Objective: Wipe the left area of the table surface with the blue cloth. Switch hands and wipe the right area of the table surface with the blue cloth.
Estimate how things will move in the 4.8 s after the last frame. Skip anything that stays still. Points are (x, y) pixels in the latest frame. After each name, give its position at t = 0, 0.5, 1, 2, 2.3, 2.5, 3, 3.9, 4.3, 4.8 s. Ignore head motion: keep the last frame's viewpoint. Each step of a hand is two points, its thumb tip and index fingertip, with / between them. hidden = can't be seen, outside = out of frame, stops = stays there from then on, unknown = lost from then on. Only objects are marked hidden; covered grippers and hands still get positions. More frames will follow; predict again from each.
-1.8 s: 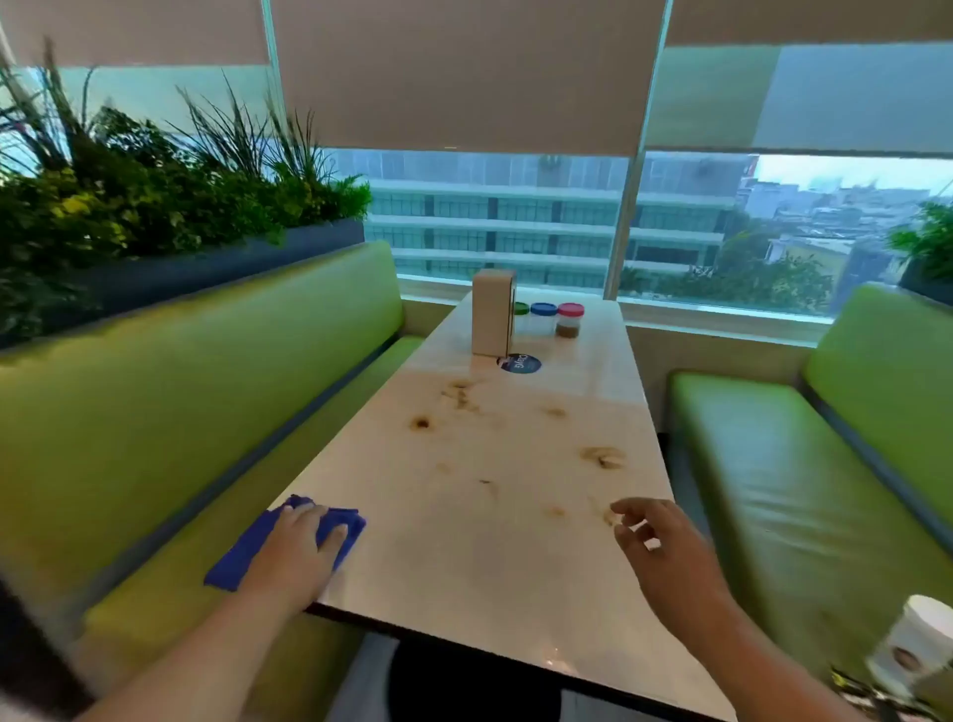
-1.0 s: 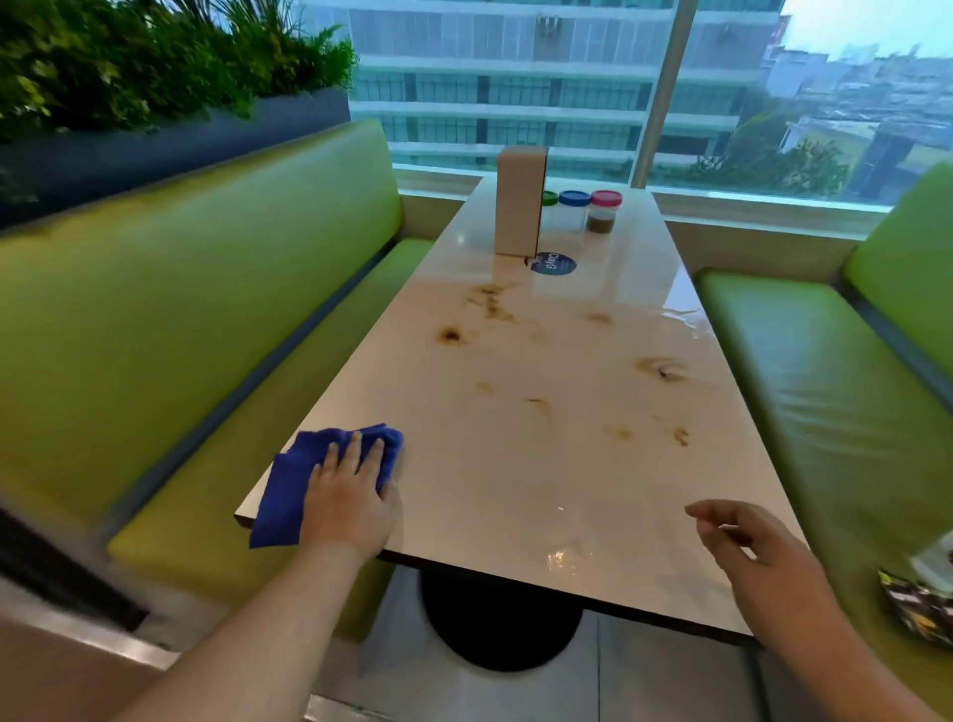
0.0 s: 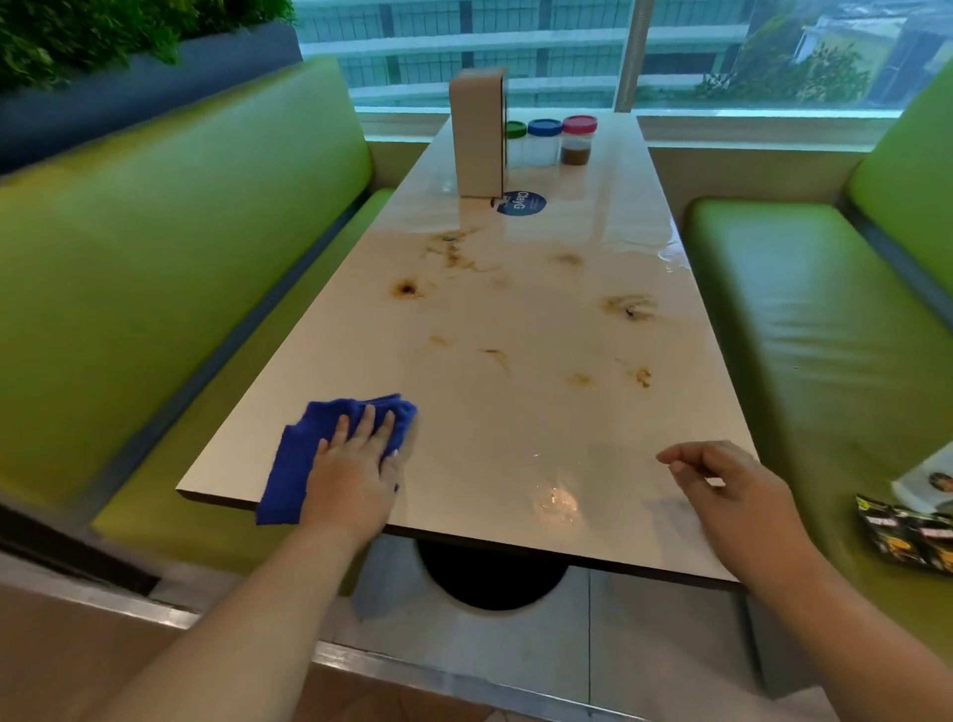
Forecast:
blue cloth: (331, 450) (404, 445) (400, 442) (440, 443) (503, 446) (532, 453) (575, 471) (684, 470) (690, 471) (689, 441)
left hand: (391, 446)/(386, 404) (449, 435)/(455, 413) (463, 450)/(458, 403) (498, 463)/(500, 413) (565, 475)/(567, 423) (599, 475)/(592, 422) (518, 439)/(528, 411) (507, 477)/(521, 457) (516, 466)/(523, 440) (526, 444)/(487, 405)
right hand: (675, 464)/(659, 461) (678, 483)/(666, 446) (683, 490)/(666, 449) (691, 497)/(675, 466) (697, 492)/(693, 456) (699, 490)/(690, 458) (527, 492)/(535, 430) (674, 476)/(666, 429) (681, 478)/(661, 431) (675, 448)/(655, 416)

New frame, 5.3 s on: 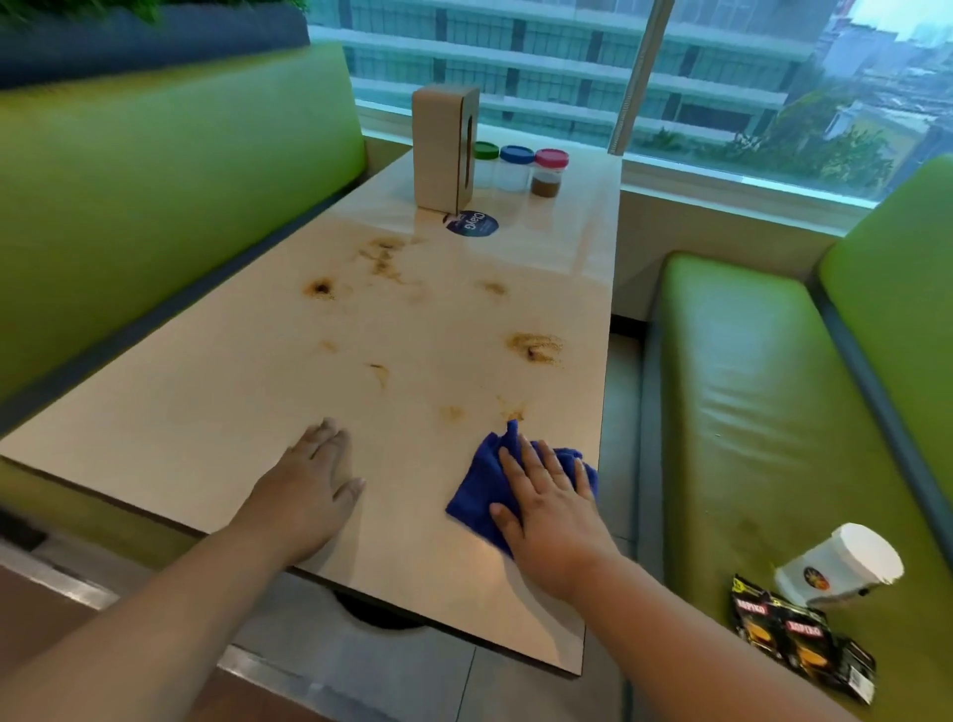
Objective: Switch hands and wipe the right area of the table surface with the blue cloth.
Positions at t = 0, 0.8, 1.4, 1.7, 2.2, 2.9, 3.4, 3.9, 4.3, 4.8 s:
blue cloth: (518, 484) (546, 439) (550, 425) (530, 448) (530, 419) (512, 414) (483, 427) (477, 424) (420, 445) (415, 406)
left hand: (363, 468)/(342, 418) (366, 460)/(344, 414) (370, 448)/(323, 399) (364, 452)/(322, 400) (365, 453)/(322, 401) (362, 455)/(323, 403) (362, 455)/(322, 401) (299, 454)/(262, 414) (294, 456)/(264, 411) (288, 456)/(261, 410)
right hand: (495, 496)/(501, 442) (514, 444)/(528, 394) (529, 429)/(533, 387) (500, 463)/(500, 411) (511, 422)/(492, 383) (493, 417)/(473, 385) (457, 431)/(445, 394) (441, 432)/(436, 392) (392, 456)/(372, 422) (388, 413)/(373, 381)

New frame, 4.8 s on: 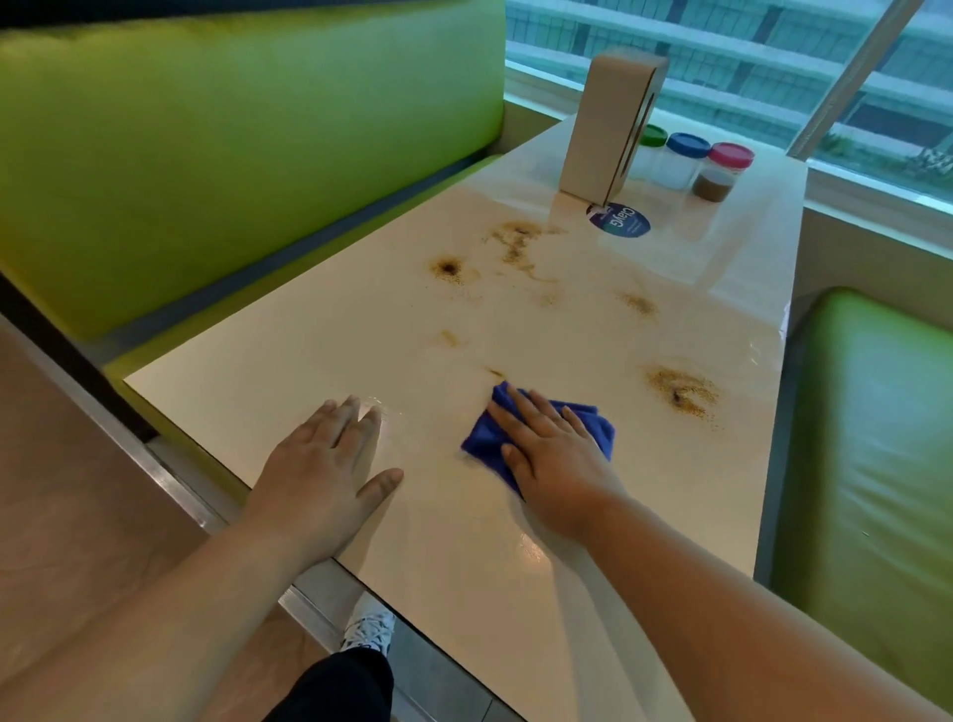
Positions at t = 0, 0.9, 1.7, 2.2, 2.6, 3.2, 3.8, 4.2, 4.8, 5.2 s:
blue cloth: (536, 435) (522, 390) (519, 362) (450, 352) (434, 344) (385, 374) (379, 351) (383, 399) (506, 422) (547, 502)
left hand: (399, 472)/(373, 399) (402, 411)/(376, 365) (392, 390)/(360, 336) (392, 387)/(359, 329) (397, 400)/(351, 327) (350, 421)/(300, 340) (315, 447)/(249, 348) (305, 457)/(250, 352) (332, 422)/(305, 362) (443, 439)/(445, 389)
right hand: (506, 437)/(494, 393) (486, 390)/(488, 351) (489, 358)/(487, 327) (415, 358)/(416, 319) (399, 350)/(400, 312) (352, 385)/(333, 347) (337, 359)/(327, 325) (347, 414)/(326, 375) (473, 427)/(458, 388) (510, 512)/(489, 455)

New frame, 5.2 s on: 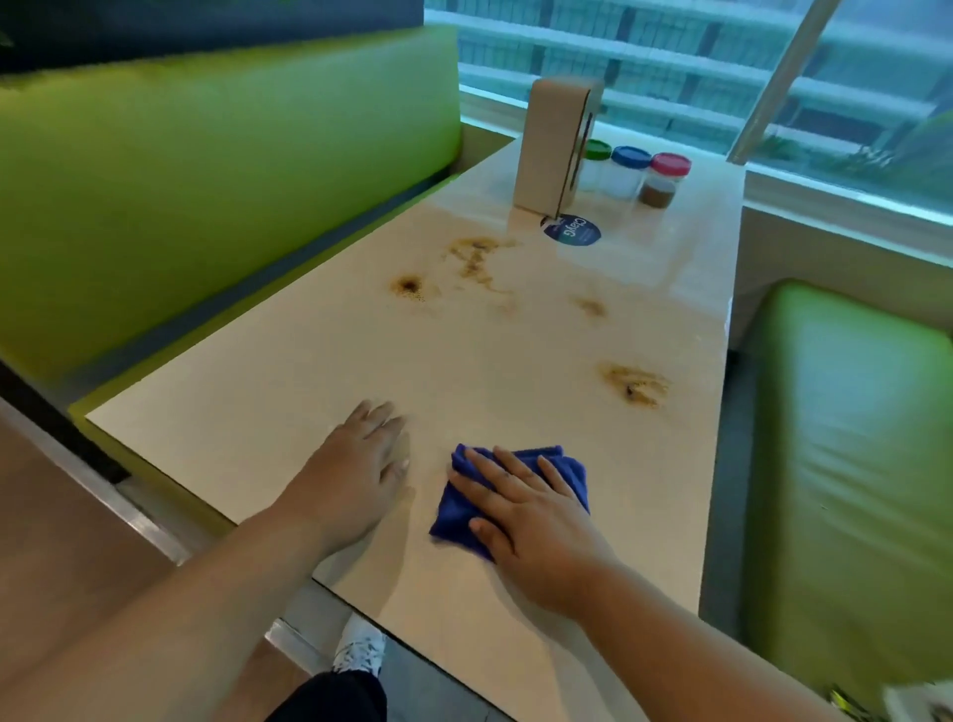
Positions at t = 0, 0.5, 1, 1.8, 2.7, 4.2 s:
blue cloth: (509, 499) (607, 565) (657, 533) (687, 438) (694, 426) (700, 363)
left hand: (408, 448)/(408, 400) (440, 471)/(446, 418) (443, 470)/(445, 418) (567, 424)/(505, 388) (553, 435)/(518, 376) (572, 414)/(515, 365)
right hand: (474, 512)/(452, 460) (568, 580)/(542, 520) (623, 533)/(603, 483) (689, 439)/(660, 413) (687, 428)/(670, 398) (690, 381)/(644, 365)

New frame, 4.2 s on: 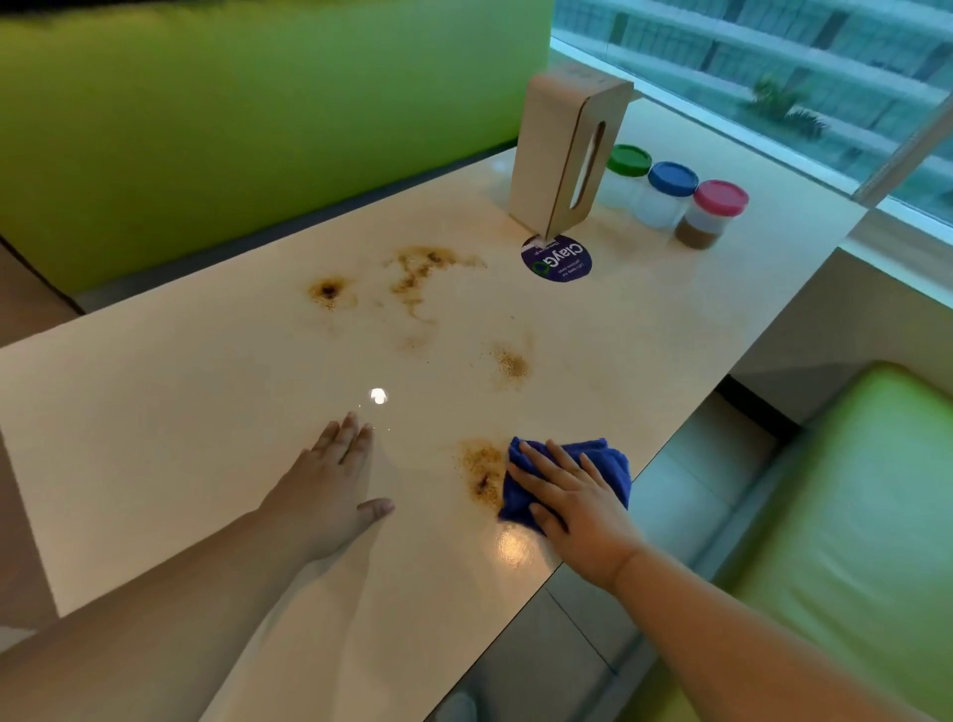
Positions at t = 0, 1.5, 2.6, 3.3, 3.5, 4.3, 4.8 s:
blue cloth: (564, 481) (503, 456) (481, 456) (461, 518) (524, 482) (443, 490) (394, 533)
left hand: (395, 489)/(367, 415) (396, 492)/(368, 414) (364, 535)/(325, 428) (365, 536)/(325, 427) (365, 536)/(326, 429) (320, 506)/(308, 440) (301, 524)/(284, 467)
right hand: (535, 501)/(507, 458) (475, 458)/(445, 427) (440, 469)/(434, 422) (415, 559)/(391, 512) (482, 506)/(465, 465) (416, 493)/(390, 479) (328, 562)/(351, 478)

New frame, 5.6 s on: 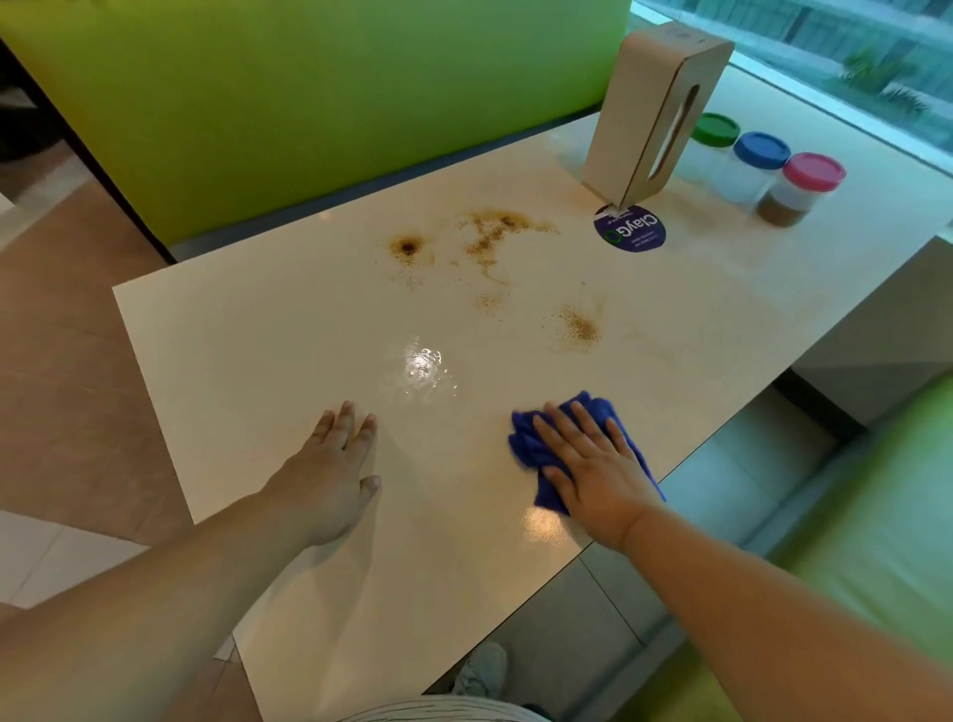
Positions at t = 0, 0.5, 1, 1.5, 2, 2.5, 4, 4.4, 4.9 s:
blue cloth: (581, 453) (603, 449) (617, 457) (680, 423) (702, 360) (729, 318) (717, 287) (710, 311) (699, 317)
left hand: (381, 465)/(370, 406) (384, 466)/(370, 405) (395, 467)/(371, 404) (381, 449)/(372, 403) (518, 374)/(490, 332) (562, 375)/(505, 334) (593, 329)/(585, 303) (569, 373)/(531, 324) (567, 385)/(491, 330)
right hand: (546, 457)/(541, 408) (566, 451)/(571, 402) (594, 458)/(591, 416) (689, 406)/(698, 376) (663, 367)/(679, 326) (704, 324)/(706, 289) (716, 298)/(699, 280) (690, 329)/(663, 301) (686, 335)/(673, 299)

